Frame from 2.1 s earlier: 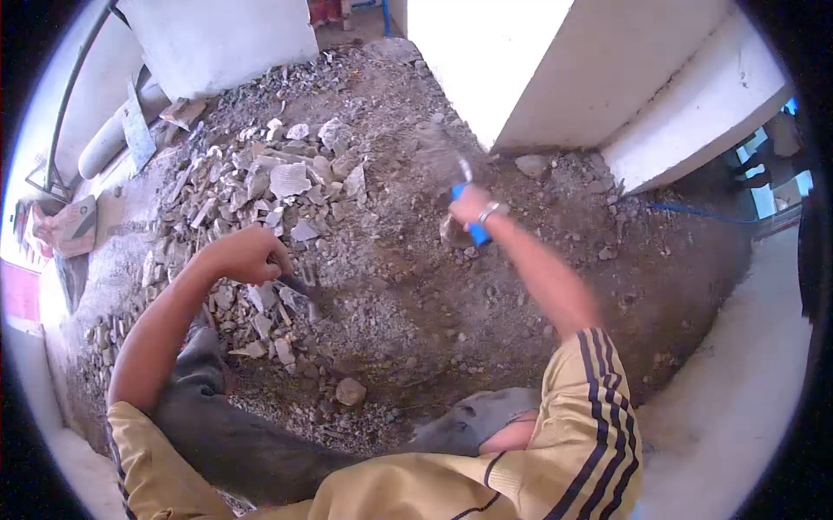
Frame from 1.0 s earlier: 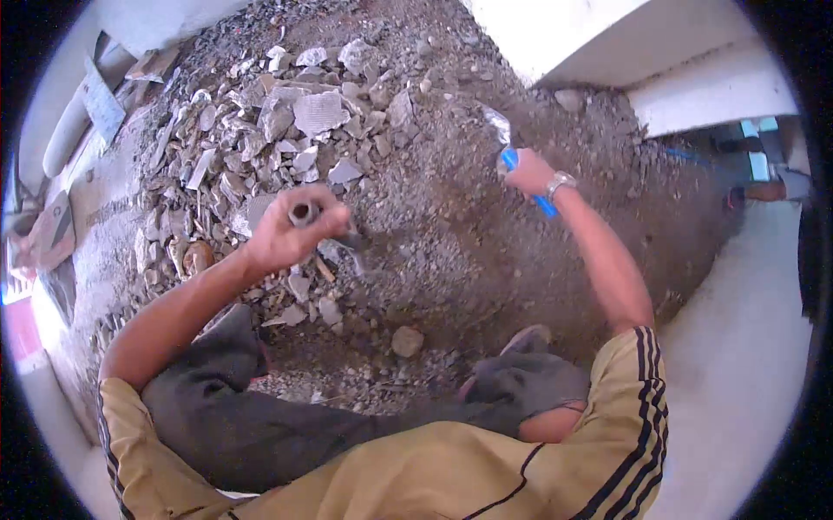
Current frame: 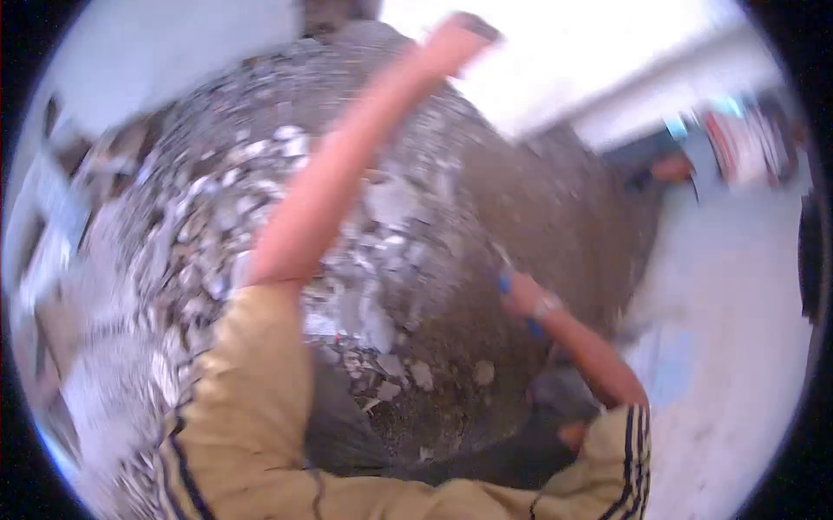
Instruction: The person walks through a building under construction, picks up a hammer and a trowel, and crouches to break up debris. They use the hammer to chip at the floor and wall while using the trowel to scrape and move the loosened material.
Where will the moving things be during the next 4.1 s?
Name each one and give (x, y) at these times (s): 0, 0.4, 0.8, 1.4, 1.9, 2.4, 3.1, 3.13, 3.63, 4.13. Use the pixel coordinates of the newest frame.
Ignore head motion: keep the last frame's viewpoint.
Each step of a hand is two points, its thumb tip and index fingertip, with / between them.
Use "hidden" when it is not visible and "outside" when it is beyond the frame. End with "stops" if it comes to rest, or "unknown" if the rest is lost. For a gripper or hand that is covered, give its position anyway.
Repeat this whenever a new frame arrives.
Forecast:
black-handled claw hammer: (479, 29) hidden hidden hidden hidden (111, 382) (257, 153) (261, 154) (282, 141) (292, 142)
blue-handled trowel: (506, 277) (503, 199) (500, 196) (506, 199) (511, 201) (502, 192) (507, 221) (511, 220) (476, 196) (494, 167)
left hand: (495, 52)/(488, 53) (517, 77)/(520, 71) (357, 2)/outside (171, 74)/(171, 59) (130, 210)/(131, 205) (110, 359)/(109, 356) (240, 86)/(251, 75) (250, 84)/(259, 76) (296, 80)/(298, 77) (315, 87)/(317, 84)
right hand: (505, 297)/(508, 286) (487, 212)/(493, 195) (427, 196)/(430, 177) (375, 202)/(373, 182) (460, 229)/(458, 211) (516, 200)/(511, 185) (522, 241)/(524, 234) (529, 240)/(533, 235) (464, 209)/(470, 216) (487, 185)/(493, 193)

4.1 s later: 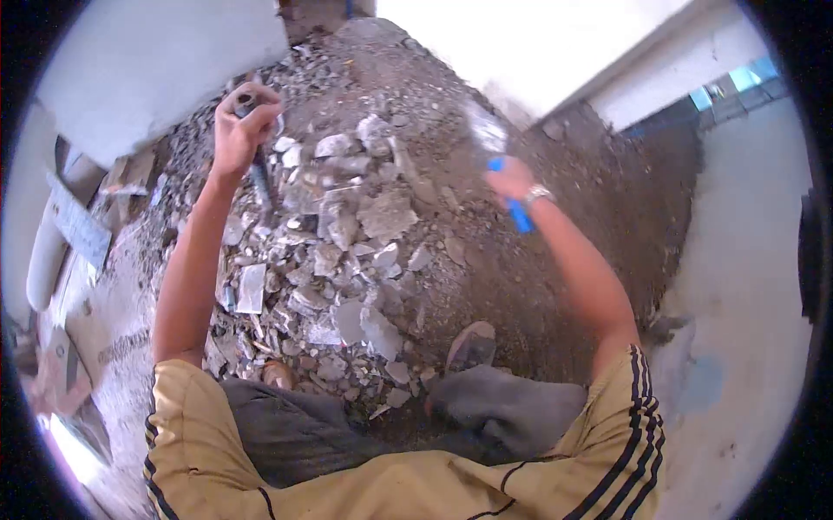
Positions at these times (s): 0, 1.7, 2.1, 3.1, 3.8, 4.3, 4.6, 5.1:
black-handled claw hammer: (258, 166) hidden (341, 151) (478, 231) (452, 264) (465, 308) (428, 304) (407, 336)
blue-handled trowel: (496, 161) (463, 201) (483, 205) (519, 197) (581, 249) (580, 212) (533, 308) (524, 292)
left hand: (272, 107)/(274, 104) (378, 150)/(370, 155) (382, 68)/(384, 68) (482, 248)/(470, 227) (458, 257)/(443, 247) (485, 291)/(475, 281) (445, 275)/(444, 270) (430, 304)/(422, 303)
right hand: (489, 182)/(497, 189) (479, 233)/(484, 225) (499, 248)/(493, 232) (533, 210)/(525, 207) (584, 265)/(582, 257) (585, 232)/(588, 234) (523, 324)/(528, 317) (510, 316)/(517, 308)

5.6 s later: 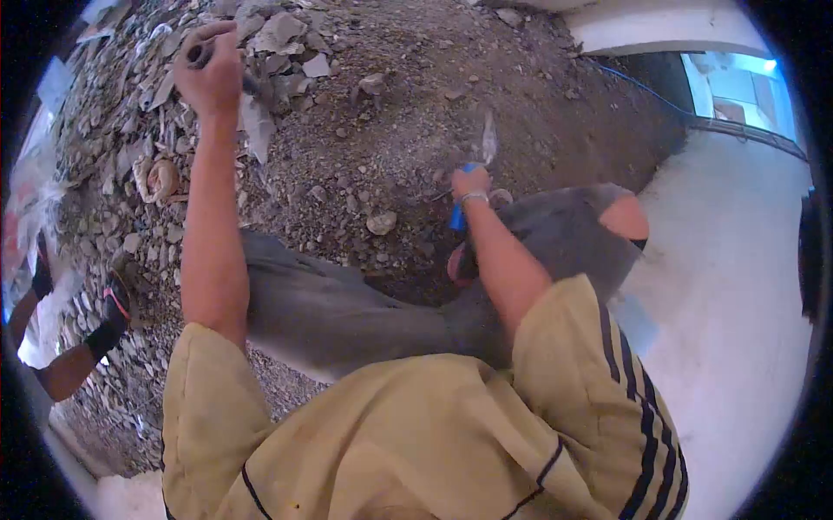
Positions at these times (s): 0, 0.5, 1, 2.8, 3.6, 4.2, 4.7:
black-handled claw hammer: (237, 78) (240, 83) (247, 70) hidden (496, 421) (465, 413) (442, 375)
blue-handled trowel: (474, 168) (418, 179) (329, 12) hidden (370, 257) (397, 243) (420, 211)
left hand: (229, 31)/(232, 25) (242, 25)/(243, 20) (244, 18)/(240, 14) unknown
right hand: (455, 176)/(466, 176) (393, 192)/(410, 183) (304, 38)/(323, 27) unknown

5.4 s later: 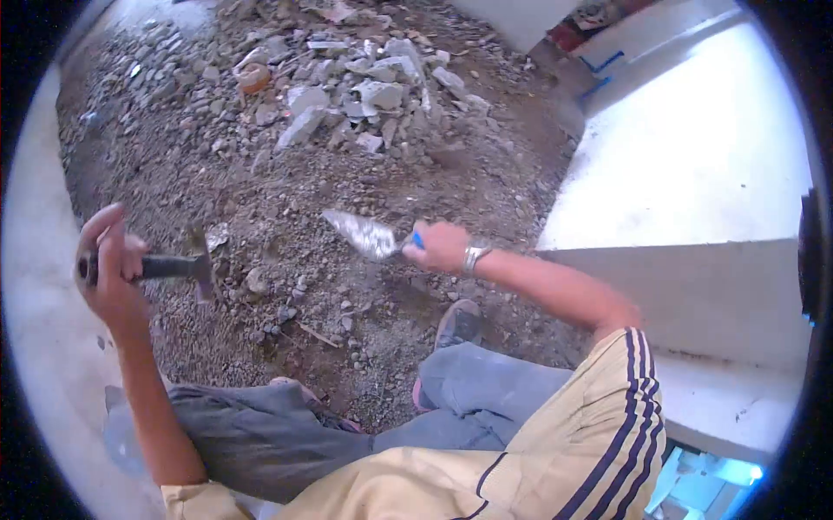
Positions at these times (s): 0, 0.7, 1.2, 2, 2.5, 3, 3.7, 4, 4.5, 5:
black-handled claw hammer: (159, 266) (92, 300) (106, 292) (195, 338) (109, 262) (112, 305) (139, 284) (137, 282) (130, 295) (128, 295)
blue-handled trowel: (388, 242) (423, 217) (307, 186) (310, 180) (334, 281) (317, 282) stops
flat square concrete fragment: (307, 99) (307, 99) (307, 99) (307, 99) (307, 99) (307, 99) (227, 87) (213, 119) stops
long concrete chunk: (301, 126) (301, 126) (301, 126) (301, 126) (301, 126) (301, 126) (301, 126) (301, 126) (243, 121) (188, 149)
left hand: (113, 231)/(119, 215) (35, 267)/(41, 255) (62, 262)/(68, 249) (207, 369)/(217, 360) (107, 249)/(111, 238) (93, 284)/(98, 281) (117, 268)/(122, 263) (121, 267)/(123, 263) (111, 281)/(116, 274) (108, 283)/(112, 277)
right hand: (407, 251)/(424, 238) (407, 215)/(414, 231) (290, 183)/(305, 199) (290, 200)/(309, 190) (311, 303)/(341, 283) (285, 99)/(295, 89) (222, 68)/(229, 68) (223, 118)/(241, 102) (242, 111)/(247, 111) (204, 133)/(211, 129)

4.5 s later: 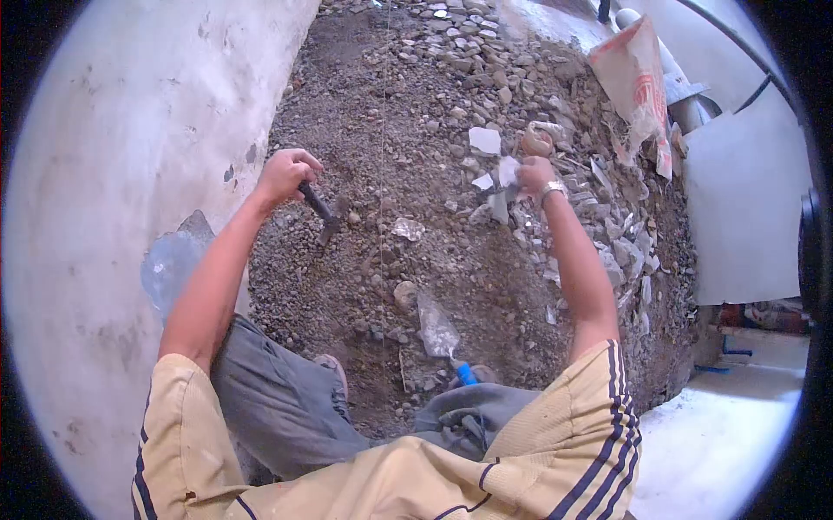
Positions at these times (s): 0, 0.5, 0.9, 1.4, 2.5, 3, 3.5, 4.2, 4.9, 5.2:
black-handled claw hammer: (315, 203) (312, 199) (315, 200) (316, 201) (304, 198) (308, 201) (294, 212) (353, 73) (441, 126) (459, 128)
blue-handled trowel: (446, 342) (446, 342) (446, 342) (446, 342) (488, 172) (467, 158) (472, 161) (505, 193) (504, 189) (510, 193)
long concrete chunk: (509, 174) (453, 144) stops
triangular concrete fragment: (498, 207) (498, 207) (499, 202) (414, 141) stops
left hand: (312, 174)/(319, 173) (306, 171)/(312, 168) (309, 169)/(316, 168) (312, 170)/(316, 168) (292, 168)/(299, 163) (294, 167)/(300, 164) (272, 213)/(264, 215) (335, 123)/(342, 124) (437, 159)/(429, 138) (451, 162)/(453, 132)
right hand: (517, 169)/(519, 171) (481, 154)/(487, 155) (495, 204)/(502, 192) (465, 172)/(471, 174) (497, 192)/(502, 178) (480, 181)/(482, 167) (483, 187)/(491, 177) (513, 219)/(523, 208) (513, 216)/(518, 208) (517, 219)/(522, 215)

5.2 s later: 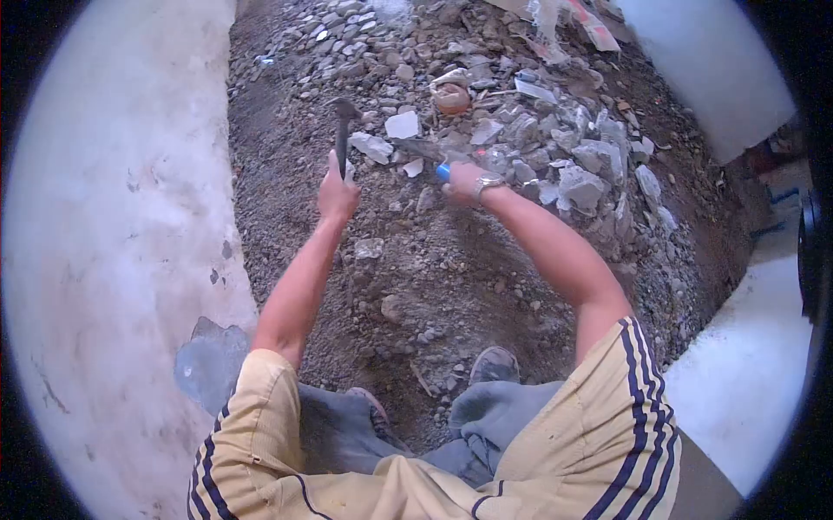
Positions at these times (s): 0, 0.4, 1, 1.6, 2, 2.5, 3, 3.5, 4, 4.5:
black-handled claw hammer: (341, 143) (296, 177) (229, 238) (236, 263) (199, 276) (189, 282) (201, 296) (189, 294) (179, 282) (179, 278)
blue-handled trowel: (436, 165) (473, 177) (473, 241) (512, 336) (389, 266) (359, 265) (416, 328) (373, 325) (309, 257) (295, 269)
left hand: (352, 177)/(339, 149) (303, 198)/(297, 176) (223, 270)/(230, 255) (222, 262)/(225, 268) (193, 274)/(191, 279) (183, 276)/(187, 271) (196, 277)/(190, 287) (177, 272)/(173, 283) stops
right hand: (450, 188)/(458, 179) (477, 191)/(490, 189) (484, 264)/(505, 255) (501, 328)/(503, 334) (386, 272)/(397, 277) (362, 275)/(370, 277) (417, 343)/(430, 336) (401, 349)/(409, 336) (321, 270)/(333, 259) (302, 271)/(315, 278)

